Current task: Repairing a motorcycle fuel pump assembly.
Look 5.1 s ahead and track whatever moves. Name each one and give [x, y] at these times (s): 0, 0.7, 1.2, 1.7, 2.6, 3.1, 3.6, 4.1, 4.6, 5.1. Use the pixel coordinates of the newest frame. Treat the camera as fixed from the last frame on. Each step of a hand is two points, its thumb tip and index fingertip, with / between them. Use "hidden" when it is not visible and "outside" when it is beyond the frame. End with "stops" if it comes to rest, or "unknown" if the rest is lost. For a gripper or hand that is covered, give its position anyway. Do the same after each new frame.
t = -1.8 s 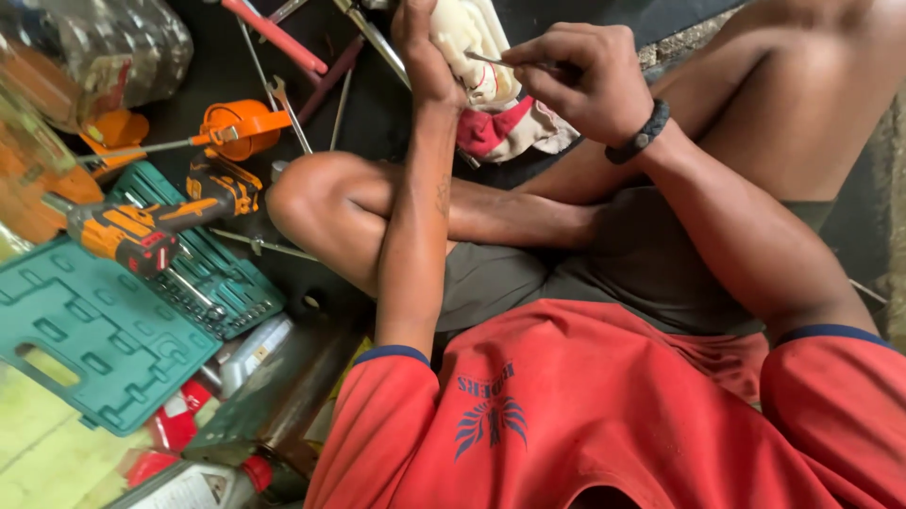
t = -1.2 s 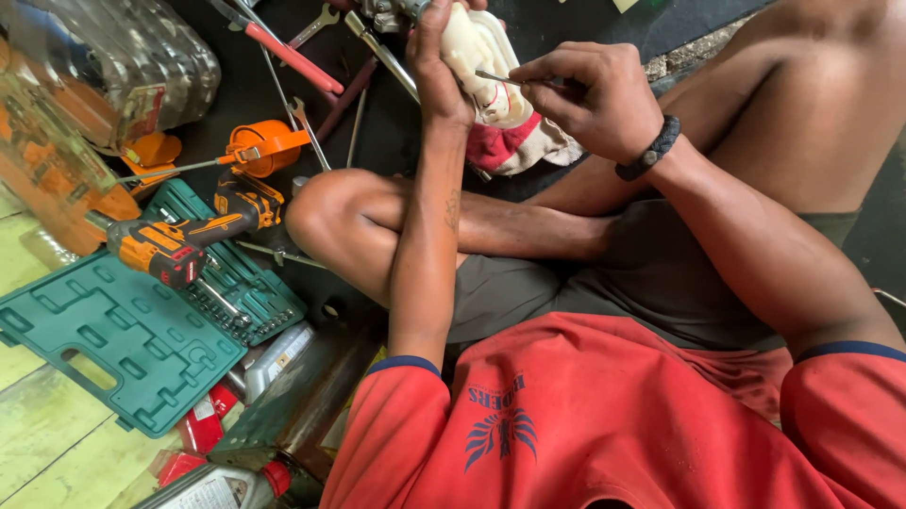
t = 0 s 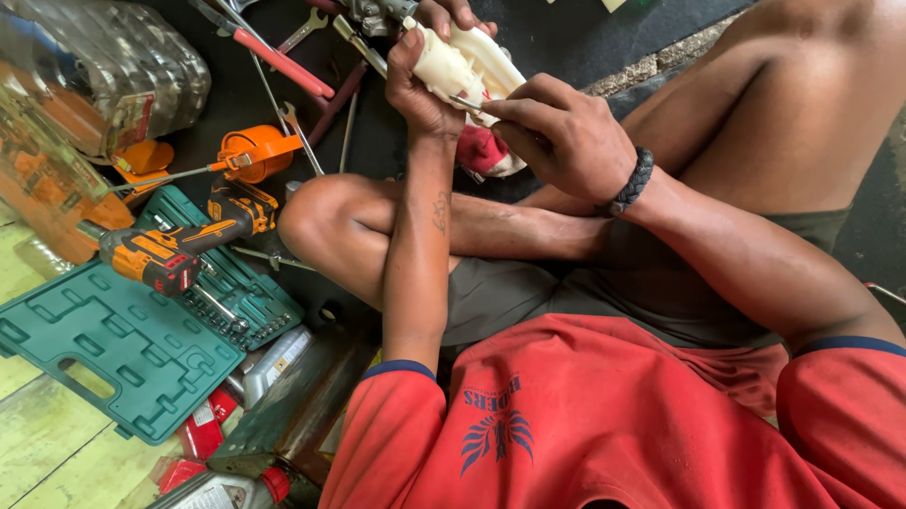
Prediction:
white plastic fuel pump assembly: [464, 68] [475, 64] [474, 63] [476, 59] [465, 63] [460, 57] [466, 47] [492, 36] [524, 79] [531, 77]
thin metal pick tool: [477, 107] [485, 100] [478, 101] [478, 97] [470, 99] [491, 97] [514, 68] [507, 70] [544, 79] [555, 71]
left hand: [412, 37]/[442, 35] [423, 14]/[459, 32] [419, 19]/[453, 34] [419, 18]/[454, 32] [396, 26]/[433, 39] [380, 26]/[413, 30] [396, 18]/outside [432, 4]/[454, 35] [498, 11]/[488, 34] [497, 11]/[490, 39]
right hand: [501, 133]/[489, 110] [505, 132]/[494, 104] [503, 131]/[492, 107] [504, 128]/[487, 100] [492, 130]/[479, 99] [505, 110]/[496, 94] [526, 78]/[520, 52] [529, 89]/[512, 62] [562, 85]/[549, 70] [575, 74]/[563, 60]

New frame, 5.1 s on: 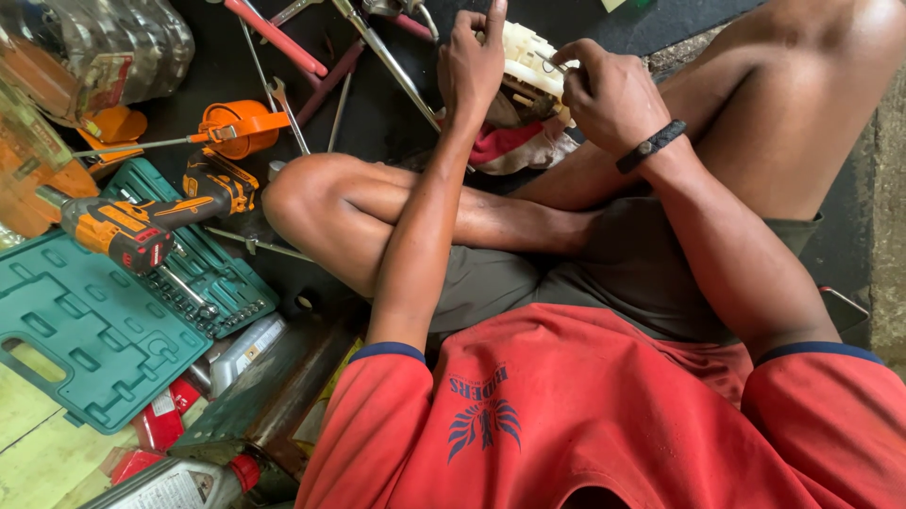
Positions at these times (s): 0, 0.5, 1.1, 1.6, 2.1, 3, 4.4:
white plastic fuel pump assembly: [529, 71] [552, 33] [491, 93] [498, 65] [494, 58] [493, 65] [517, 84]
thin metal pick tool: [555, 65] hidden hidden [545, 16] [526, 52] [518, 67] [531, 65]
left hand: [500, 3]/[489, 32] outside outside/[487, 17] outside outside [429, 5]/outside outside/[476, 7]
right hand: [574, 70]/[563, 55] outside/[619, 6] outside/[590, 10] [575, 38]/[560, 16] [543, 71]/[527, 40] [524, 77]/[514, 58] [548, 74]/[538, 60]

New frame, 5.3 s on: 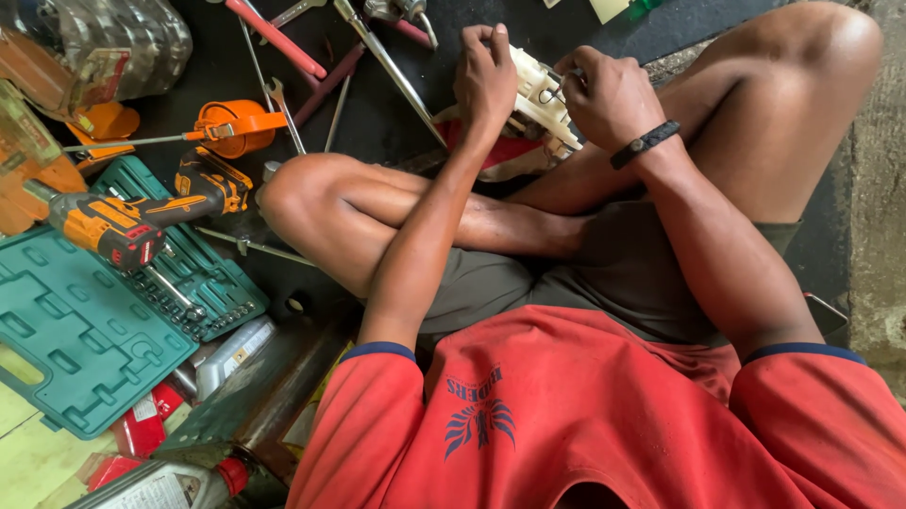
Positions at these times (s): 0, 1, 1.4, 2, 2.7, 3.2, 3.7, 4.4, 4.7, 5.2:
white plastic fuel pump assembly: [538, 99] [538, 104] [538, 104] [537, 107] [533, 104] [519, 100] [522, 101] [511, 106] stops
thin metal pick tool: [558, 76] [551, 81] [547, 77] [553, 78] [556, 91] [539, 86] [544, 88] [524, 107] stops
left hand: [501, 28]/[493, 39] [497, 29]/[489, 37] [498, 32]/[488, 40] [502, 32]/[496, 34] [500, 37]/[489, 26] [477, 13]/[486, 14] outside/[497, 5] [453, 0]/[493, 19] [446, 4]/[488, 21] [437, 11]/[480, 19]
right hand: [570, 75]/[564, 68] [565, 77]/[559, 72] [560, 77]/[558, 68] [571, 79]/[560, 72] [569, 99]/[565, 92] [543, 98]/[543, 78] [564, 96]/[553, 81] [537, 118]/[530, 105] [534, 117]/[528, 107] [526, 118]/[527, 107]

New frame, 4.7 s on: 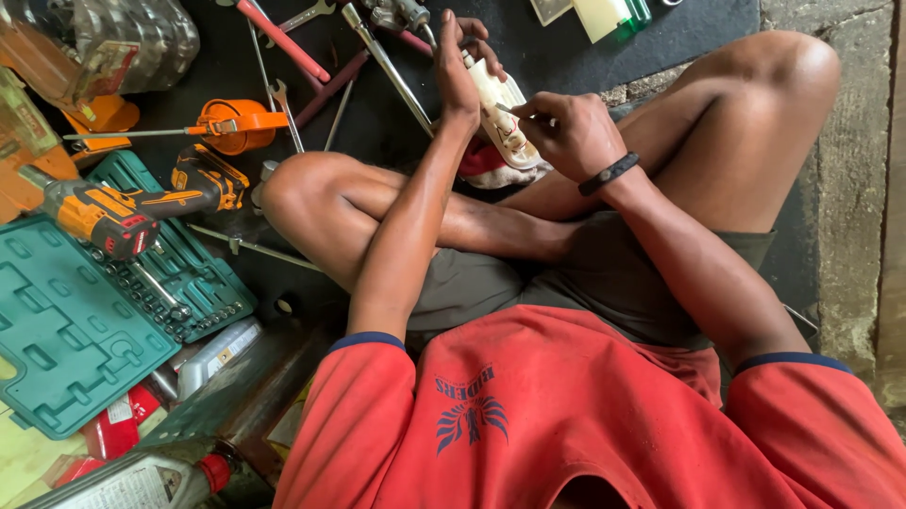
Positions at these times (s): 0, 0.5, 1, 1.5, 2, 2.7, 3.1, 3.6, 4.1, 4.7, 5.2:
white plastic fuel pump assembly: [503, 113] [501, 108] [503, 110] [505, 110] [500, 106] [507, 92] [506, 93] [516, 80] [499, 45] [500, 50] [503, 55]
thin metal pick tool: [515, 112] [511, 112] [518, 110] [514, 100] [513, 98] [545, 32] [546, 31] [569, 18] [563, 13] [520, 56] [528, 64]
left hand: [443, 15]/[482, 33] [435, 20]/[475, 31] [439, 30]/[468, 36] [442, 31]/[466, 37] [431, 22]/[462, 27] [447, 13]/[481, 4] [453, 12]/[484, 2] [472, 11]/outside [527, 50]/[519, 33] [526, 64]/[510, 40] [528, 62]/[526, 55]
right hand: [524, 121]/[519, 112] [516, 122]/[517, 112] [517, 118]/[517, 106] [515, 109]/[517, 89] [521, 108]/[525, 87] [516, 110]/[545, 70] [520, 113]/[549, 68] [522, 91]/[560, 55] [515, 77]/[555, 49] [535, 70]/[524, 44] [536, 72]/[525, 50]

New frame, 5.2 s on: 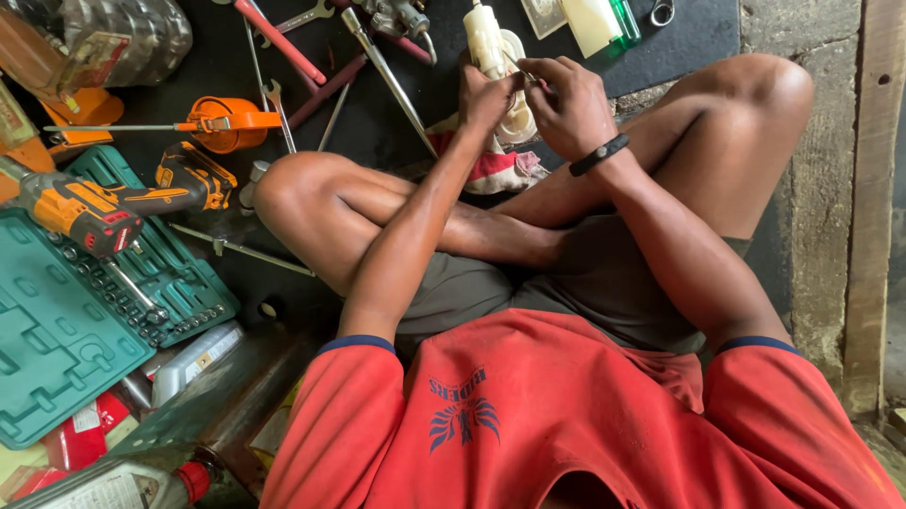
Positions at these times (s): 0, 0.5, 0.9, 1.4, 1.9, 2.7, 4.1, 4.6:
white plastic fuel pump assembly: [498, 65] [498, 63] [501, 69] [487, 56] [496, 53] [514, 52] [510, 47] [507, 46]
thin metal pick tool: [525, 73] [519, 65] [521, 58] [611, 16] [589, 7] outside outside outside
left hand: [523, 73]/[521, 66] [517, 73]/[495, 47] [519, 87]/[490, 45] [508, 70]/[446, 34] [524, 67]/[456, 33] [525, 84]/[480, 42] [518, 95]/[481, 14] [525, 62]/[477, 7]
right hand: [534, 82]/[523, 60] [529, 74]/[522, 58] [539, 67]/[527, 51] [592, 18]/[595, 6] [522, 105]/[518, 67] [529, 105]/[531, 69] [544, 32]/[539, 45] [604, 9]/outside

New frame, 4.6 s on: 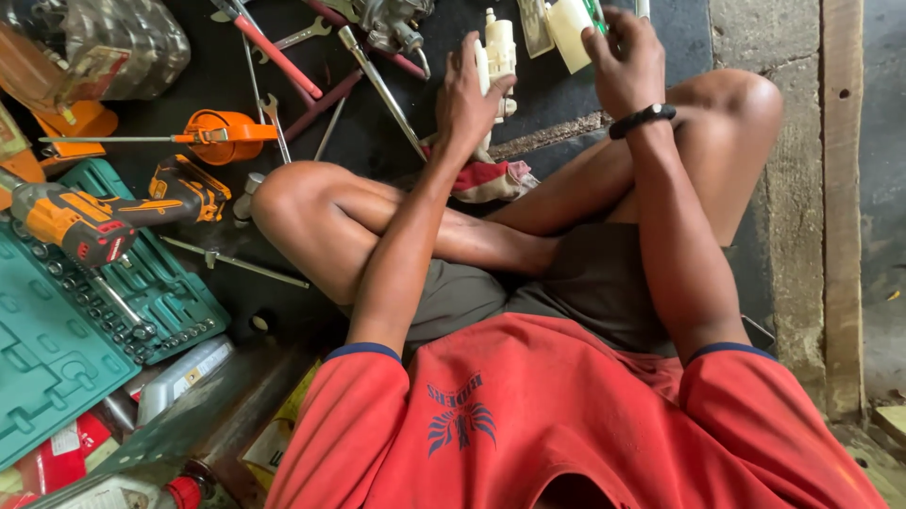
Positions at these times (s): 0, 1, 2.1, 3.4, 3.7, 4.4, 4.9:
white plastic fuel pump assembly: [497, 65] [493, 80] [494, 81] [494, 89] [494, 67] [500, 61] [502, 66]
thin metal pick tool: [592, 16] [515, 77] [514, 84] [549, 50] [567, 29] [563, 6] [555, 2]
left hand: [514, 79]/[468, 29] [510, 74]/[475, 72] [513, 82]/[480, 91] [499, 76]/[493, 85] [494, 74]/[490, 44] [517, 90]/[480, 18] [504, 72]/[514, 43]
right hand: [586, 31]/[600, 19] [528, 96]/[522, 73] [521, 89]/[518, 77] [546, 57]/[536, 48] [558, 47]/[562, 14] [561, 34]/outside [565, 30]/outside

